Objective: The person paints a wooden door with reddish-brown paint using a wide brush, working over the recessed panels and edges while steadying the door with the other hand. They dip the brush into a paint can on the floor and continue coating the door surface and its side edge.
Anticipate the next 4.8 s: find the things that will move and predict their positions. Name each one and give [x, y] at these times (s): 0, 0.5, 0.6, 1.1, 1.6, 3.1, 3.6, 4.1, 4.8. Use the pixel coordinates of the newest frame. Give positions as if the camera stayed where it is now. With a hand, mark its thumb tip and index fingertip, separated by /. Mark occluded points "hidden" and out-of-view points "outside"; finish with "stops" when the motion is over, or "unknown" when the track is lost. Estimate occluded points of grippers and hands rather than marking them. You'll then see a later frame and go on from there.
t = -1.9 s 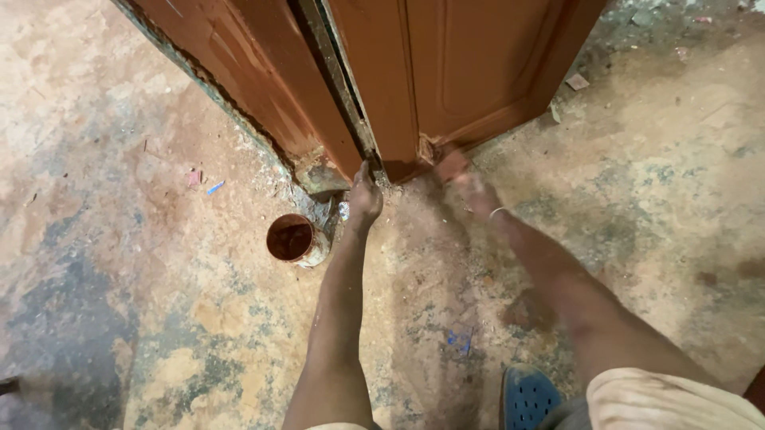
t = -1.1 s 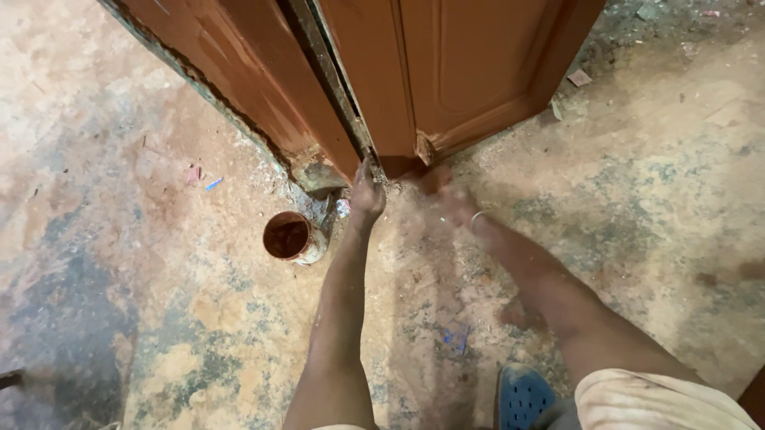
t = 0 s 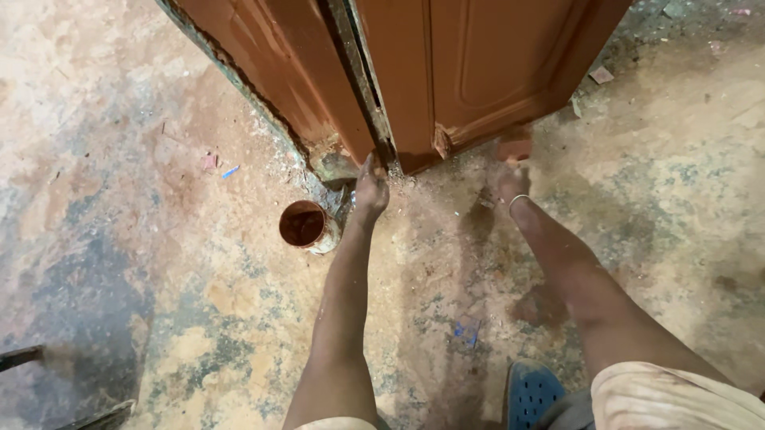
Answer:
wide paint brush with orange handle: [514, 152] [424, 189] [472, 165] [423, 191] [388, 157] [389, 197] [393, 146] [391, 186] [384, 212]
left hand: [380, 173]/[370, 139] [374, 172]/[361, 137] [374, 171]/[361, 135] [360, 174]/[343, 136] [348, 173]/[326, 138] [356, 168]/[334, 132] [354, 169]/[332, 138] [349, 168]/[326, 136] [345, 166]/[321, 136]
right hand: [499, 146]/[494, 158] [424, 192]/[423, 200] [464, 168]/[458, 184] [418, 186]/[422, 187] [410, 192]/[409, 163] [403, 220]/[398, 194] [400, 192]/[402, 165] [399, 203]/[396, 182] [390, 218]/[393, 210]

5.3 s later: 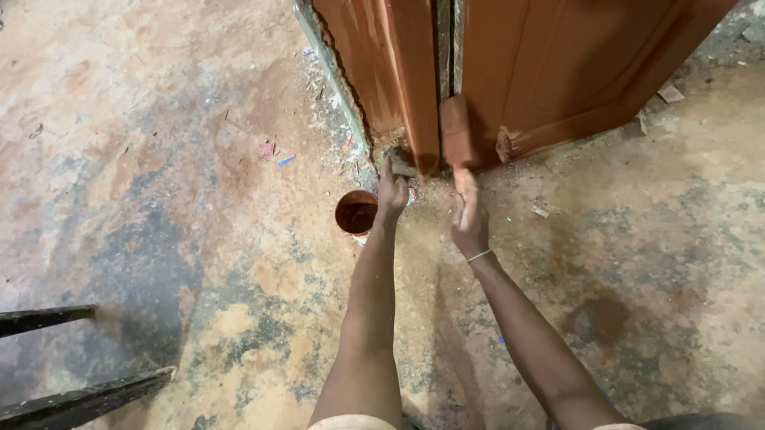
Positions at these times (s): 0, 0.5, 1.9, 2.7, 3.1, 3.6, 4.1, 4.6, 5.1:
wide paint brush with orange handle: [458, 146] [444, 181] [386, 42] [437, 77] [441, 165] [443, 133] [452, 102] [440, 200] [430, 115]
left hand: [402, 167]/[385, 137] [408, 163]/[384, 129] [360, 139]/[346, 124] [369, 88]/[369, 68] [376, 78]/[379, 66] [362, 77]/[381, 64] [368, 78]/[390, 67] [369, 82]/[389, 72] [368, 98]/[389, 91]
right hand: [456, 189]/[464, 165] [444, 207]/[453, 186] [406, 132]/[410, 89] [448, 161]/[459, 118] [447, 195]/[451, 167] [453, 182]/[459, 153] [460, 163]/[464, 133] [439, 207]/[442, 196] [442, 171]/[449, 140]

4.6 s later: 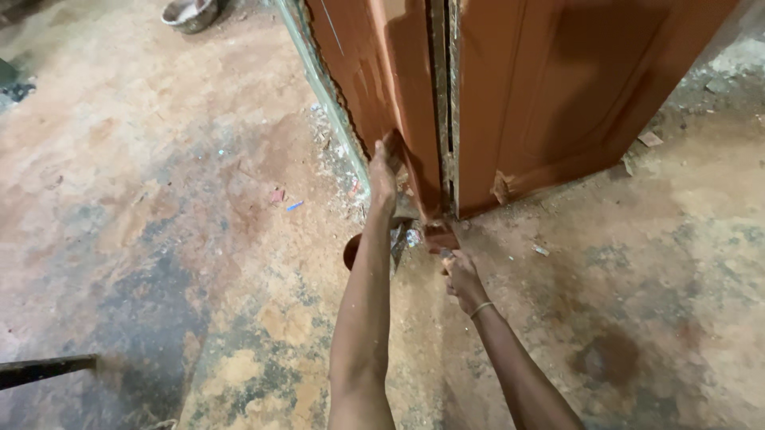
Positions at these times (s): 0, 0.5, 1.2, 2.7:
wide paint brush with orange handle: [442, 241] [431, 165] [458, 135] [444, 203]
left hand: [375, 137]/[392, 127] [373, 150]/[392, 144] [377, 144]/[396, 139] [373, 144]/[389, 138]
right hand: [442, 248]/[443, 238] [444, 214]/[448, 186] [468, 202]/[475, 168] [450, 228]/[454, 209]

